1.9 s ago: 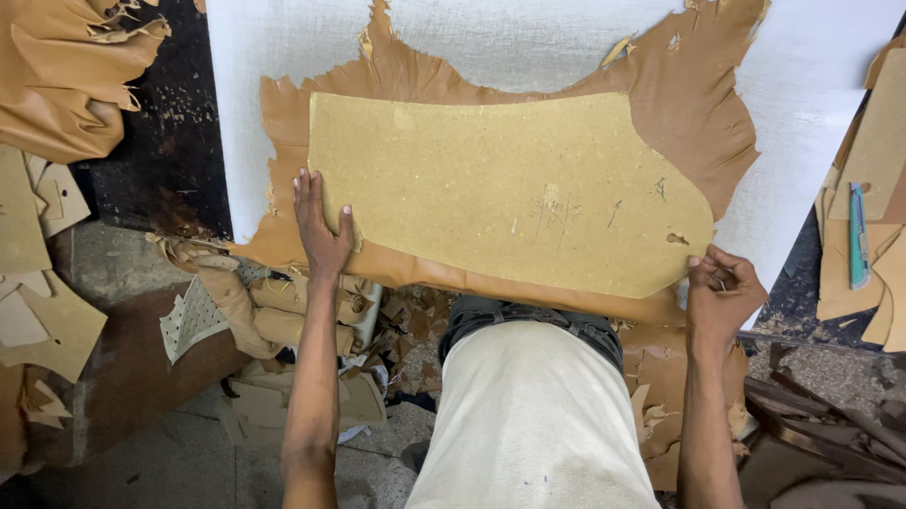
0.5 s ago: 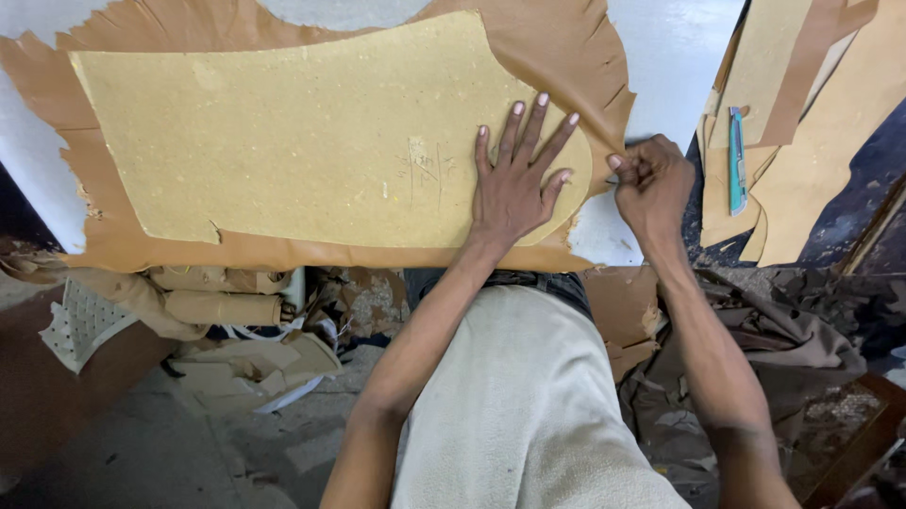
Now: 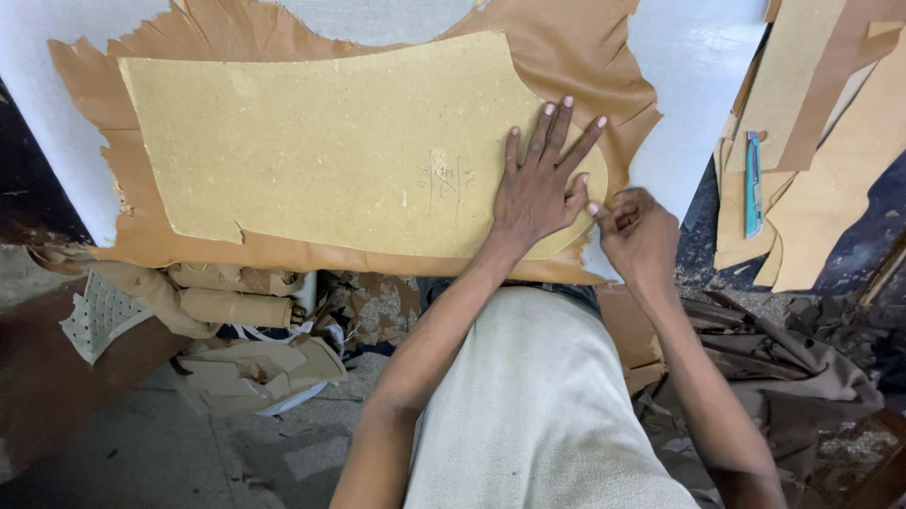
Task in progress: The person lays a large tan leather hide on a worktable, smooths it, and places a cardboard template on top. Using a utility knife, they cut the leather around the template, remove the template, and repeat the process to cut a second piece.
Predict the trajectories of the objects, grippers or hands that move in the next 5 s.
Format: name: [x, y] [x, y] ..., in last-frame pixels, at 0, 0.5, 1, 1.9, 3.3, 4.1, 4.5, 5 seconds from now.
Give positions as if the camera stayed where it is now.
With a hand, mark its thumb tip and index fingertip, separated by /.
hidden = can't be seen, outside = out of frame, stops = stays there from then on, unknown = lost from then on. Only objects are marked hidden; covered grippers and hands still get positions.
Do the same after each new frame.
cardboard sleeve template: [361, 148] [349, 142] [356, 140] [380, 135] [384, 159] [333, 210] [348, 148] [355, 149]
tan leather hide: [573, 68] [576, 68] [584, 66] [589, 67] [547, 3] stops
left hand: [583, 179]/[600, 121] [580, 168]/[594, 117] [585, 151]/[612, 103] [598, 170]/[627, 123] [163, 170]/[140, 165] [104, 270]/[111, 223] [151, 227]/[117, 185] [164, 228]/[123, 188]
right hand: [598, 207]/[614, 213] [615, 212]/[632, 222] [588, 211]/[602, 230] [593, 212]/[600, 222] [592, 189]/[609, 168] [574, 215]/[548, 196] [548, 185]/[560, 143] [539, 180]/[555, 140]

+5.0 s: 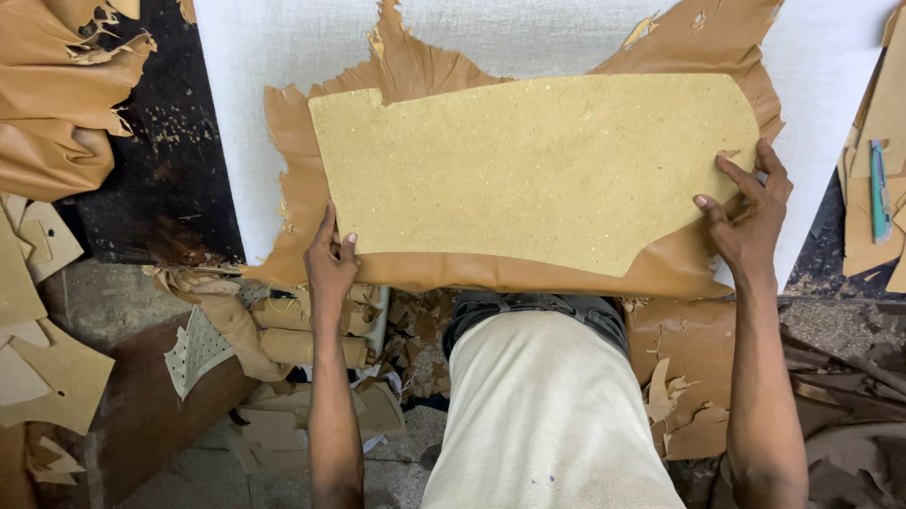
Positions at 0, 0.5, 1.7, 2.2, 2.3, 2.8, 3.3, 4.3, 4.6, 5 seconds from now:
cardboard sleeve template: [535, 173] [544, 167] [558, 182] [570, 178] [565, 186] [669, 224] [611, 224] [572, 187] [528, 198] [506, 191]
tan leather hide: [694, 49] [694, 49] [694, 49] [719, 39] [704, 51] [708, 103] [708, 107] [758, 47] [735, 39] [703, 25]
left hand: [353, 239]/[330, 204] [352, 235]/[329, 200] [405, 240]/[357, 191] [699, 195]/[713, 160] [747, 204]/[760, 155] [748, 254]/[770, 204] [750, 251]/[770, 198] [786, 201]/[799, 146] [634, 179]/[635, 145] [599, 168]/[587, 120]
right hand: [694, 202]/[716, 165] [699, 197]/[728, 159] [757, 220]/[774, 190] [770, 140]/[813, 133] [767, 141]/[790, 133] [753, 197]/[770, 201] [745, 193]/[771, 177] [806, 7]/outside [597, 92]/[602, 67] [591, 76]/[593, 77]

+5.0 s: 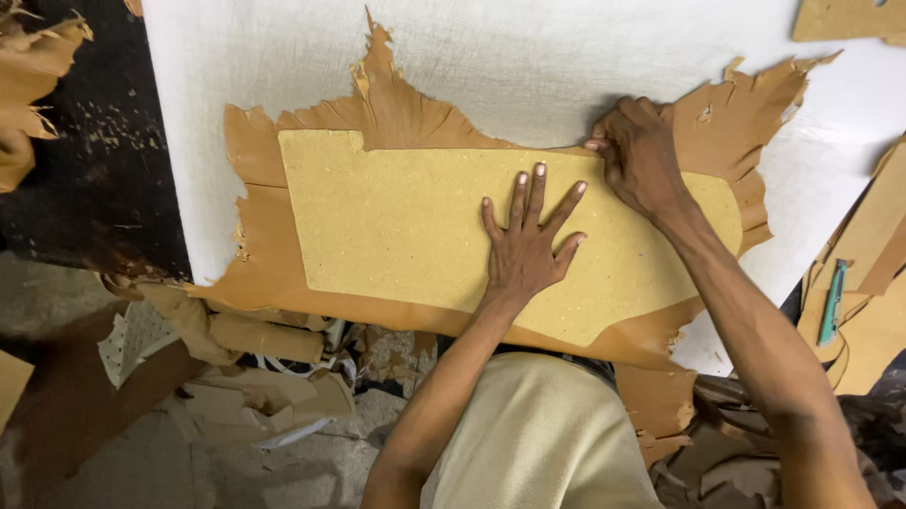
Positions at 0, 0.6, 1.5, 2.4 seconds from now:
cardboard sleeve template: [488, 238] [489, 233] [515, 222] [507, 240]
tan leather hide: [715, 134] [697, 134] [659, 177] [659, 177]
left hand: [584, 231]/[581, 185] [586, 235]/[581, 188] [508, 248]/[505, 214] [328, 300]/[320, 280]
right hand: [594, 138]/[595, 139] [565, 151]/[568, 147] [651, 281]/[725, 241] [659, 309]/[746, 252]

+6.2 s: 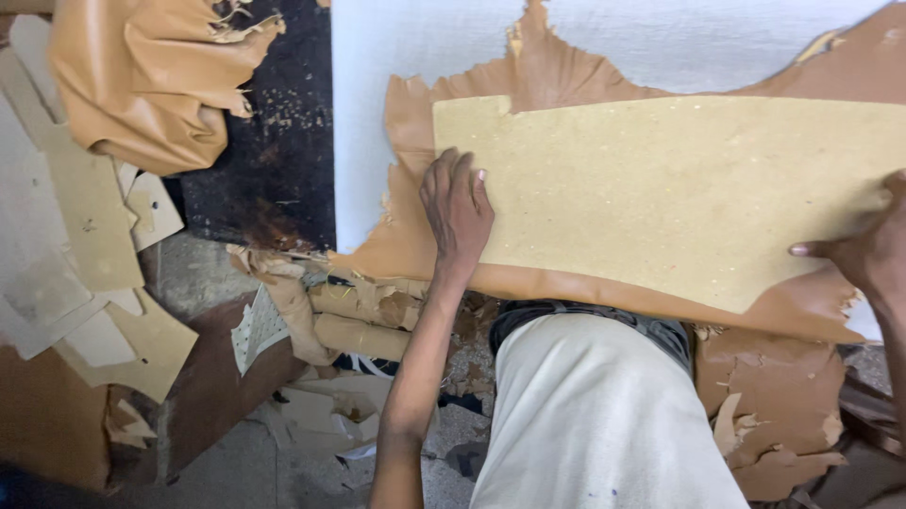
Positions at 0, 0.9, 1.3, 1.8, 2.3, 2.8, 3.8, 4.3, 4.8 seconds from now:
cardboard sleeve template: [665, 191] [672, 186] [648, 182] [600, 280] [690, 179] [664, 198] [691, 182] [634, 174] [672, 172]
left hand: [479, 176]/[448, 145] [535, 203]/[472, 140] [532, 210]/[466, 139] [537, 192]/[468, 137] [533, 203]/[475, 129] [550, 198]/[499, 125] [542, 200]/[488, 134] [557, 189]/[499, 136] [555, 187]/[494, 153]

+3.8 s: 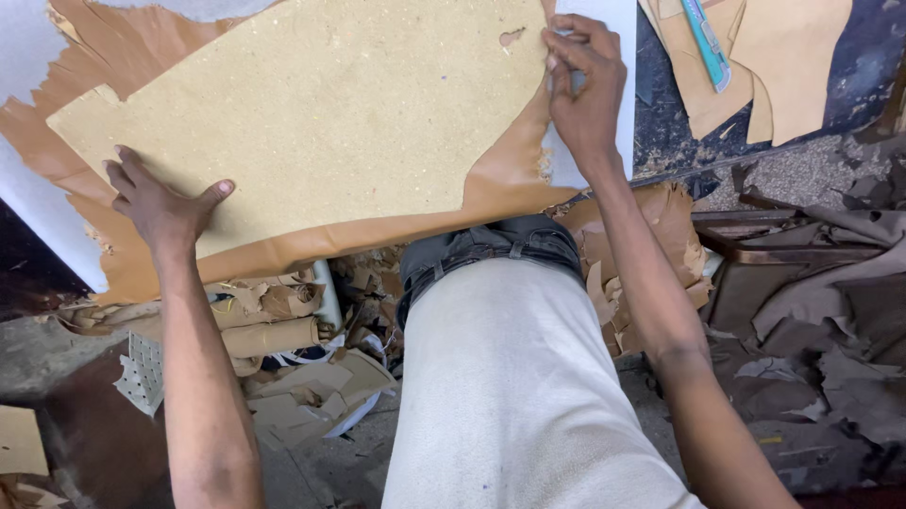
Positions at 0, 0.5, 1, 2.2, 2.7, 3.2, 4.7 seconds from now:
cardboard sleeve template: [326, 127] [319, 126] [266, 135] hidden hidden [332, 156] [367, 109]
teal utility knife: [706, 42] outside hidden [192, 268] [294, 248] [559, 221] hidden
left hand: [233, 193]/[114, 152] [225, 180]/[112, 153] [195, 187]/[117, 175] unknown
right hand: [562, 59]/[551, 31] [685, 4]/outside outside [217, 276]/[184, 254] [306, 260]/[262, 231] [523, 219]/[492, 194] [635, 11]/[637, 14]

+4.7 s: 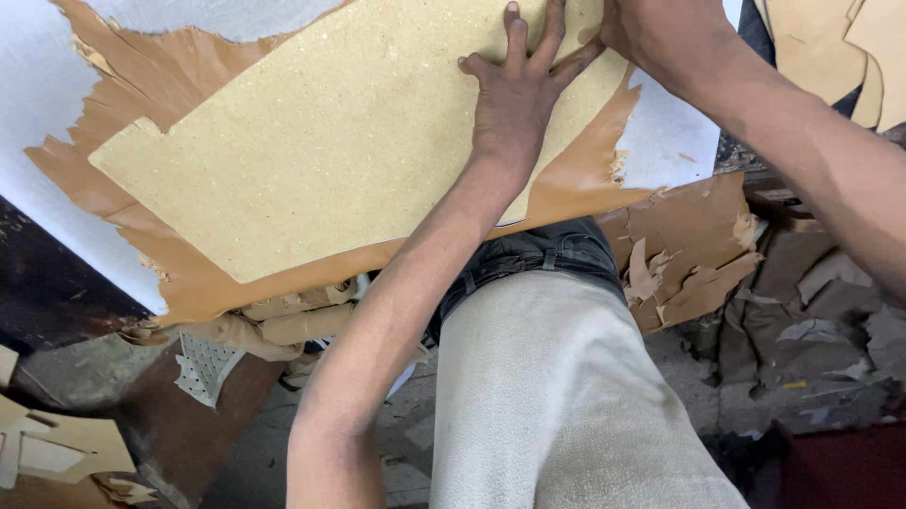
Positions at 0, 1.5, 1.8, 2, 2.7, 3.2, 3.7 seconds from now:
cardboard sleeve template: [361, 134] hidden [355, 173] [434, 196] [363, 171] [320, 139] [311, 149]
teal utility knife: hidden [544, 240] [551, 243] [604, 220] [229, 204] [200, 200] [198, 209]
right hand: [630, 10]/[632, 14] [541, 263]/[545, 245] [557, 262]/[560, 243] [592, 229]/[598, 224] [288, 242]/[276, 265] [263, 248]/[257, 270] [256, 259]/[256, 276]

